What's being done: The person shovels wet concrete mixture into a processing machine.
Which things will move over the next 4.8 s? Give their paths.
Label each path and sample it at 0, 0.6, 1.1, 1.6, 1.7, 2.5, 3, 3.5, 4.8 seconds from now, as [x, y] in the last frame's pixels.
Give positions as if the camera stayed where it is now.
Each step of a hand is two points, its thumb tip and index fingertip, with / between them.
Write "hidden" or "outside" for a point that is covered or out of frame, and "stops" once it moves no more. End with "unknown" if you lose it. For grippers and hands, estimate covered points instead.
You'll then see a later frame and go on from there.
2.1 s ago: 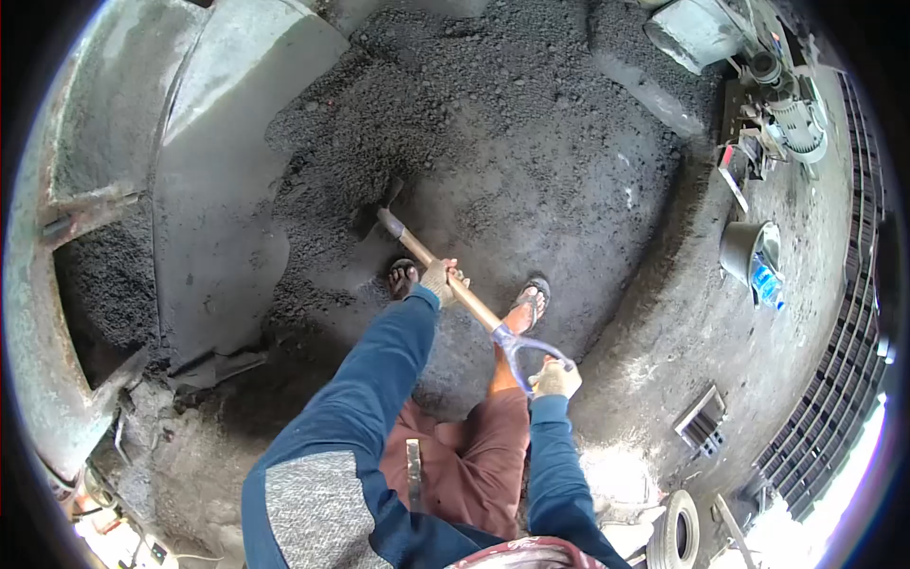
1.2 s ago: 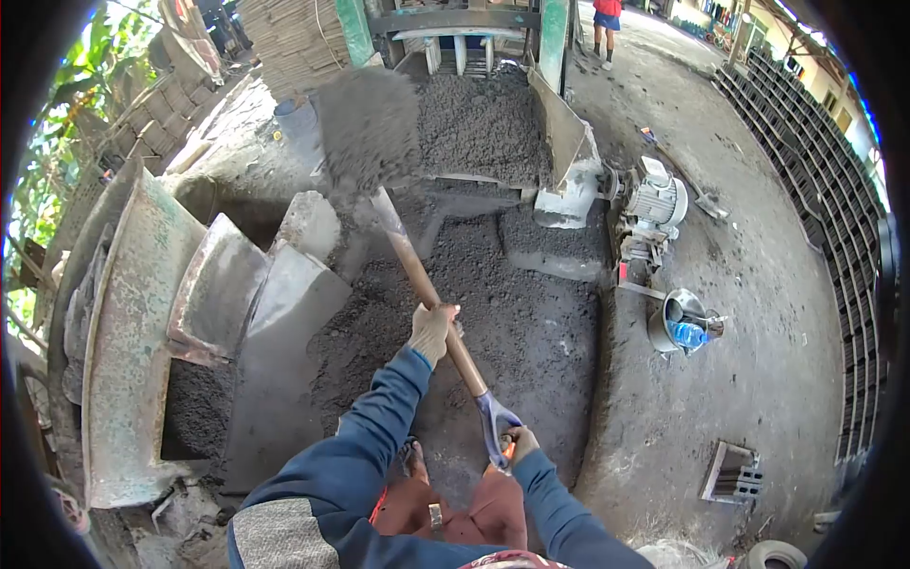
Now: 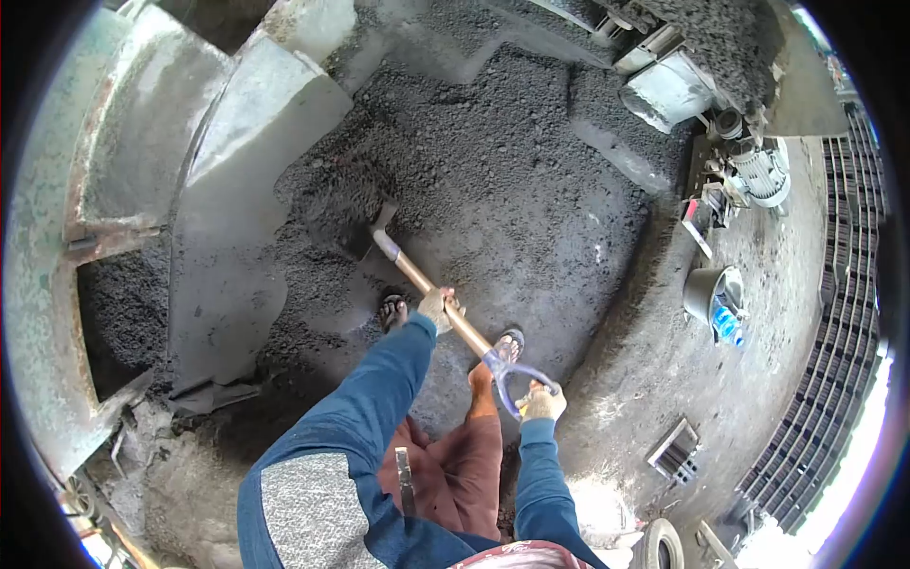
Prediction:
shovel with wooden shaft and purple handle: [432, 296] [447, 342] [493, 331] [496, 322] [447, 320] [594, 347] [588, 366] [588, 366] [543, 366]
plastic water bottle with blue label: [727, 323] [727, 323] [727, 323] [727, 323] [727, 323] [731, 315] [796, 307] [724, 328] [553, 253]
left hand: [450, 289]/[449, 292] [501, 370]/[495, 376] [556, 358]/[549, 365] [444, 322]/[449, 326] [446, 322]/[450, 328] [610, 370]/[608, 376] [663, 339]/[642, 326] [653, 301]/[681, 296] [578, 399]/[561, 395]
right hand: [535, 385]/[539, 380] [558, 471]/[555, 475] [621, 456]/[621, 463] [664, 472]/[644, 463] [657, 446]/[661, 440] [743, 332]/[741, 339] [807, 327]/[813, 320] [821, 401]/[850, 338] [514, 257]/[522, 224]

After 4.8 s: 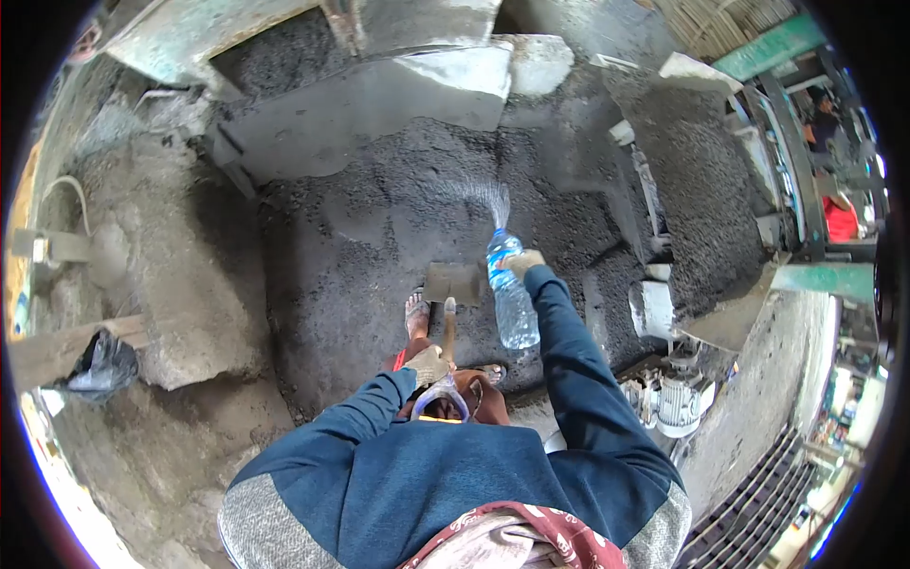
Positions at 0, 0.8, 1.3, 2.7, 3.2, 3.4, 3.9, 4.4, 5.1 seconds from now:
shovel with wooden shaft and purple handle: [448, 341] [454, 342] [467, 346] [536, 333] [567, 340] [603, 330] [702, 229] [602, 337] [703, 260]
plastic water bottle with blue label: [512, 290] [591, 348] [573, 398] [588, 455] stops
left hand: [453, 369]/[444, 363] [456, 367]/[452, 360] [469, 369]/[465, 366] [533, 336]/[530, 335] [609, 383]/[597, 378] [633, 367]/[627, 358] [743, 212]/[734, 210] [639, 362]/[637, 349] [747, 249]/[741, 244]
right hand: [496, 265]/[513, 261] [587, 327]/[600, 329] [576, 381]/[590, 377] [554, 443]/[584, 426] [452, 526]/[462, 517] [451, 527]/[464, 522] [624, 345]/[628, 355] [396, 471]/[398, 469] [613, 346]/[612, 348]

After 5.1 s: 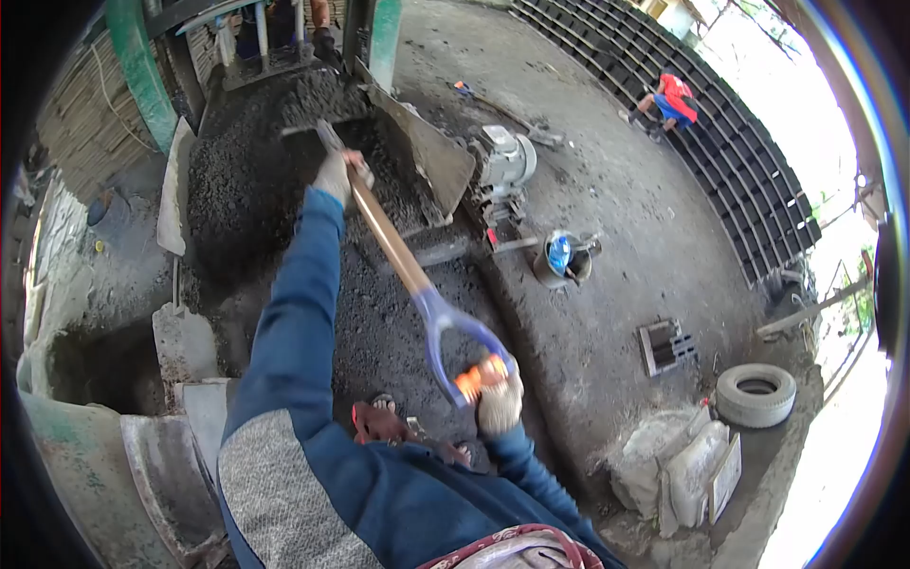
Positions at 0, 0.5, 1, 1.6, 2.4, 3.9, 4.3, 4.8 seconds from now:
shovel with wooden shaft and purple handle: [377, 220] [529, 304] [411, 428] [353, 219] [393, 519] [268, 561] [322, 520] [411, 476]
left hand: [359, 153]/[354, 161] [458, 228]/[479, 259] [328, 301]/[409, 290] [322, 177]/[324, 183] [373, 516]/[378, 517] [259, 523]/[266, 522] [323, 490]/[329, 490] [407, 462]/[415, 466]
right hand: [485, 364]/[485, 356] [749, 413]/[760, 399] unknown

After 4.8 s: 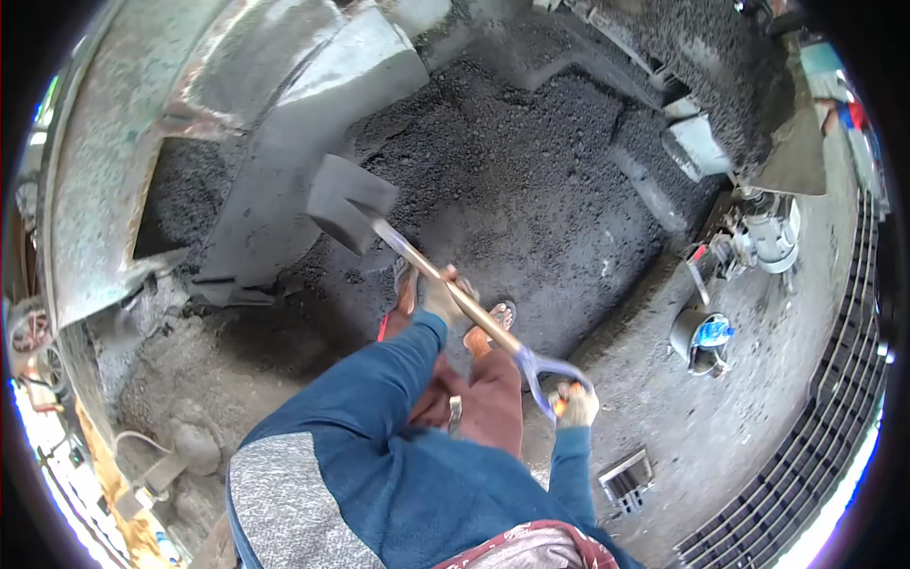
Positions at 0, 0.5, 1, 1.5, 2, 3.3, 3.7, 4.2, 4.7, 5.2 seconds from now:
shovel with wooden shaft and purple handle: [438, 279] [455, 268] [417, 274] [503, 187] [462, 335] [530, 308] [492, 208] [449, 259] [493, 193] [553, 278]
left hand: [453, 267]/[452, 278] [465, 260]/[462, 263] [436, 274]/[433, 278] [558, 234]/[544, 237] [477, 333]/[476, 339] [556, 322]/[553, 329] [499, 195]/[495, 199] [471, 266]/[469, 273] [559, 241]/[551, 249] [566, 283]/[562, 286]
right hand: [564, 389]/[570, 379] [530, 344]/[531, 343] [494, 385]/[492, 382] [531, 357]/[529, 358] [530, 422]/[535, 421] [575, 446]/[576, 443] [557, 278]/[558, 278] [512, 388]/[511, 389] [535, 379]/[537, 373] [612, 384]/[614, 385]

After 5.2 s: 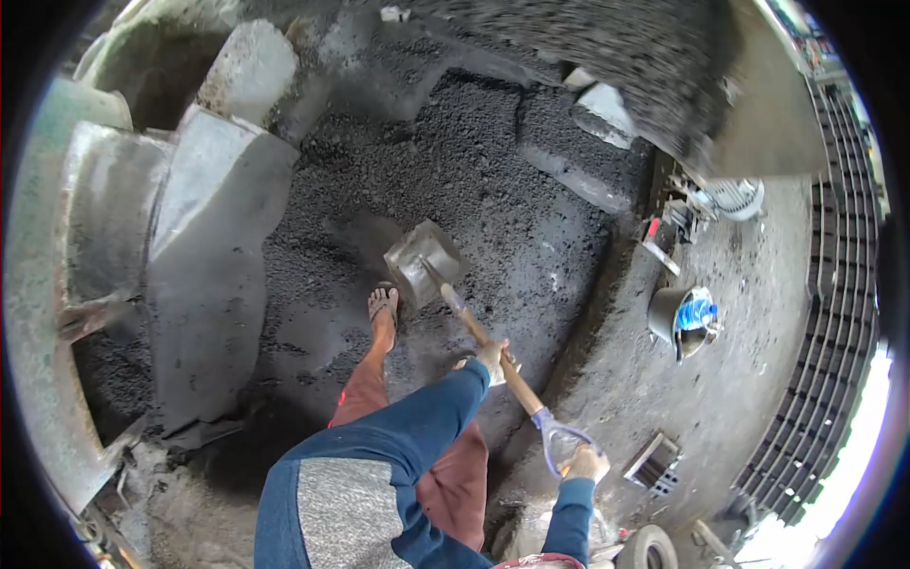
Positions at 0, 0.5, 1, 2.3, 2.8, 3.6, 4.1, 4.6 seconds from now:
shovel with wooden shaft and purple handle: [488, 344] [413, 227] [384, 373] [377, 319] [381, 354] [361, 444] [234, 361] [258, 221]
left hand: [506, 339]/[502, 346] [415, 212]/[413, 219] [416, 372]/[415, 378] [384, 304]/[387, 309] [421, 357]/[418, 365] [349, 382]/[351, 385] [248, 344]/[255, 344] [295, 200]/[300, 202]
right hand: [586, 440]/[589, 440] [526, 268]/[527, 266] [515, 460]/[517, 460] [480, 366]/[484, 362] [516, 439]/[520, 436] [502, 517]/[518, 489] [211, 327]/[212, 277] [269, 156]/[273, 114]

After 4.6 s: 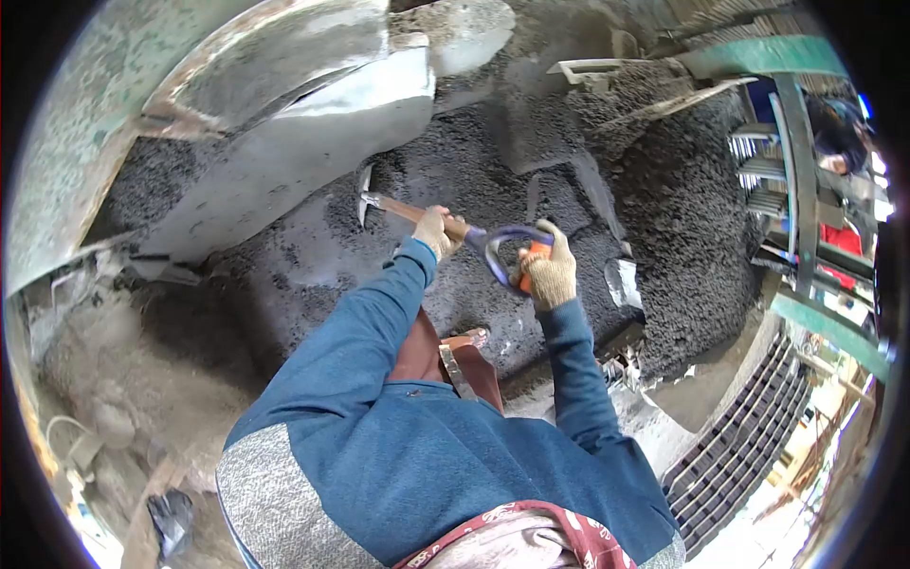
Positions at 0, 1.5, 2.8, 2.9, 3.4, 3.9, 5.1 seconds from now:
shovel with wooden shaft and purple handle: [434, 222] [514, 276] [498, 385] [490, 403] [384, 396] [436, 316] [521, 485]
left hand: [446, 209]/[446, 213] [524, 288]/[516, 283] [502, 366]/[498, 366] [493, 370]/[490, 371] [381, 409]/[376, 409] [444, 308]/[441, 306] [540, 514]/[524, 509]
right hand: [523, 254]/[540, 225] [580, 374]/[581, 370] [536, 478]/[542, 467] [519, 516]/[514, 497] [335, 495]/[337, 498] [389, 378]/[387, 379] [394, 541]/[394, 542]

